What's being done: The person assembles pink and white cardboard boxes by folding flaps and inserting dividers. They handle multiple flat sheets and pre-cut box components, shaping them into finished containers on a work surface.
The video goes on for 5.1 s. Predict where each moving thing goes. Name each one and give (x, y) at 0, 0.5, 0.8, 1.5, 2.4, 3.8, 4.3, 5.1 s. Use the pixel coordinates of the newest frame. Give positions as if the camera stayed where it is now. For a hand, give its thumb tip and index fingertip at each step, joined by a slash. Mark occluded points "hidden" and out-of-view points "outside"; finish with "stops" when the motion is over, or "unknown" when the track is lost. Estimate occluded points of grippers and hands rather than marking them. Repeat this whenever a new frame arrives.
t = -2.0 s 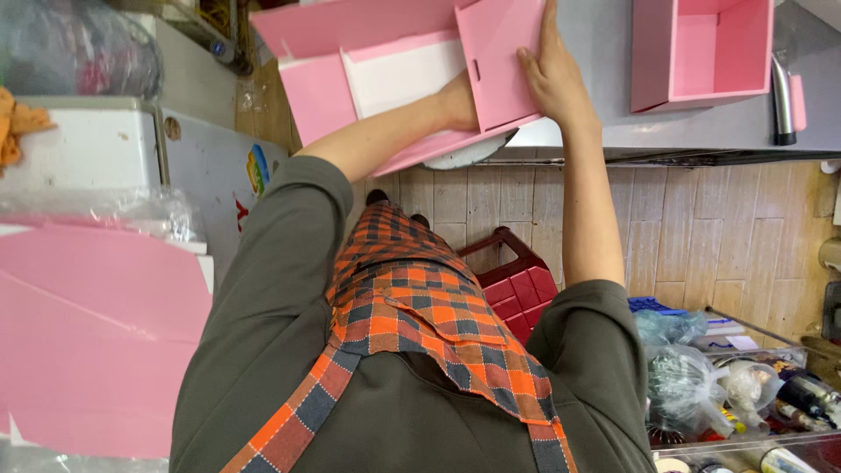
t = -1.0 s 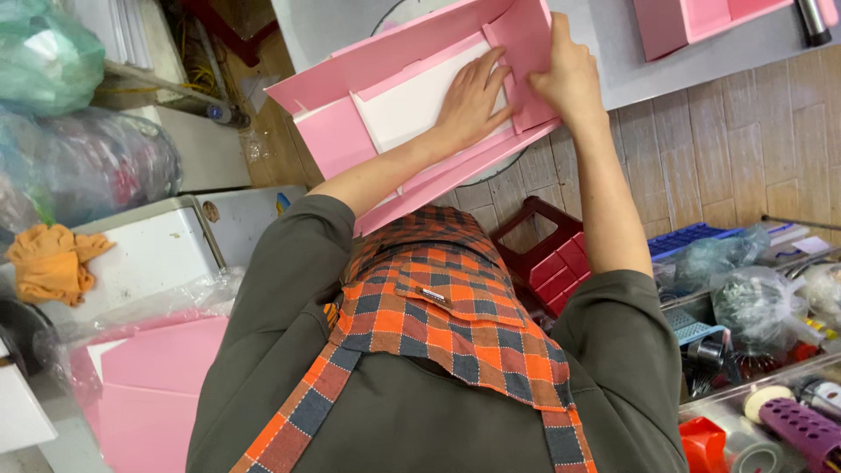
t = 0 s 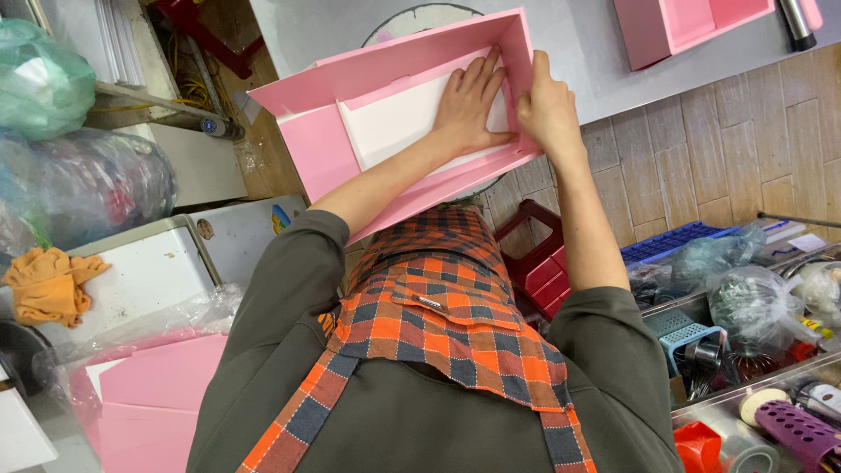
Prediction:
pink cardboard box with white bottom: (410, 118) (416, 129) (416, 131) (435, 103) (422, 103) (412, 128) (397, 115) (401, 103)
left hand: (513, 139)/(498, 68) (512, 146)/(517, 138) (500, 156)/(517, 149) (511, 70)/(519, 45) (486, 52)/(479, 12) (389, 259)/(384, 257) (324, 175)/(340, 160) (350, 101)/(343, 87)
right hand: (530, 92)/(537, 53) (523, 86)/(529, 41) (514, 78)/(526, 48) (557, 19)/(578, 3) (483, 66)/(494, 31) (480, 137)/(505, 147) (408, 170)/(434, 155) (433, 127)/(440, 134)

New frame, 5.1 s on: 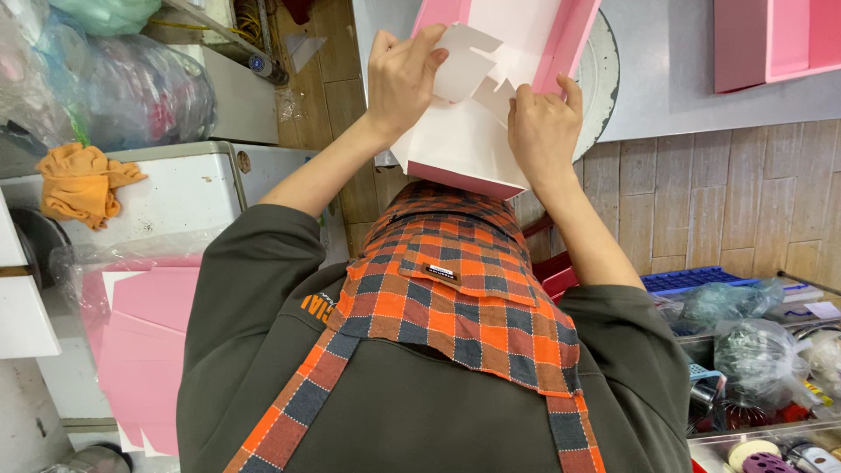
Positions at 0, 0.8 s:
left hand: (448, 51)/(448, 33) (452, 123)/(461, 103)
right hand: (517, 100)/(523, 109) (524, 128)/(553, 124)

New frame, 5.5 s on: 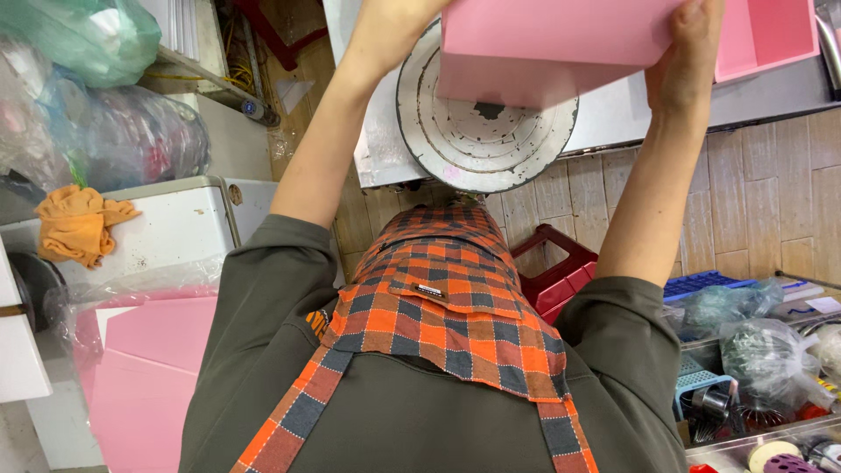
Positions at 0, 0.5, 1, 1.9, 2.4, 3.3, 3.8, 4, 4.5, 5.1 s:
pink cardboard box with white bottom: (552, 42) (554, 52) (545, 28) (505, 78) (502, 82) (457, 94) (458, 90) stops
right hand: (688, 19)/outside outside (616, 45)/outside (506, 151)/(514, 100) (501, 135)/(512, 128) (546, 64)/(548, 30) (555, 44)/(556, 19) (558, 47)/(559, 22) (560, 48)/(562, 25) (566, 52)/(563, 31)

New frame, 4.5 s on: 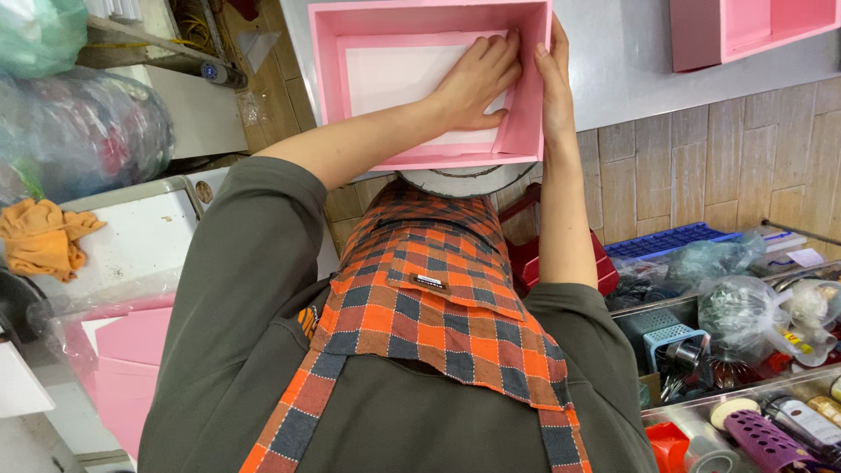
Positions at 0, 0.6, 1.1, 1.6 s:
left hand: (500, 111)/(505, 52) (510, 151)/(515, 54) stops
right hand: (540, 50)/(545, 14) (549, 50)/(547, 18) (564, 56)/(546, 22) (559, 51)/(545, 20)

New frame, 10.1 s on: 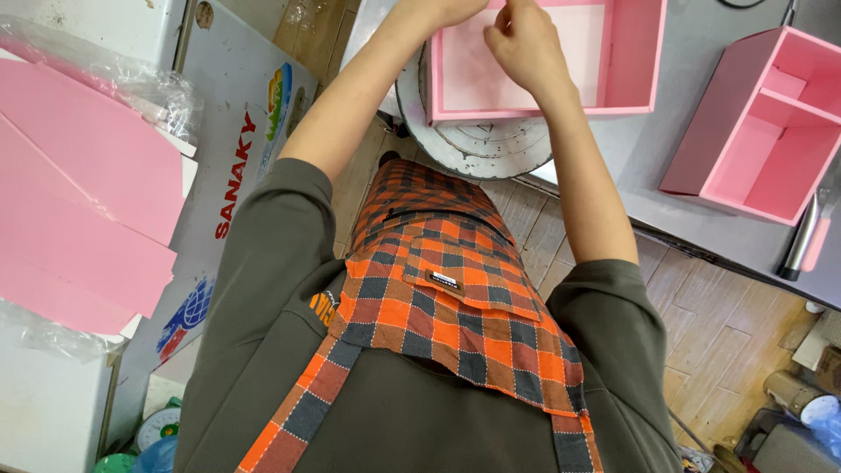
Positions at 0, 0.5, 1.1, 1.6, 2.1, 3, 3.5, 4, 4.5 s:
pink cardboard box with white bottom: (549, 50) (551, 82) (509, 102) (501, 92) stops
right hand: (490, 34)/(500, 11) (500, 151)/(492, 107) (506, 63)/(482, 27) (506, 68)/(497, 7) (504, 71)/(495, 6) (491, 79)/(490, 11) (496, 67)/(488, 10) stops

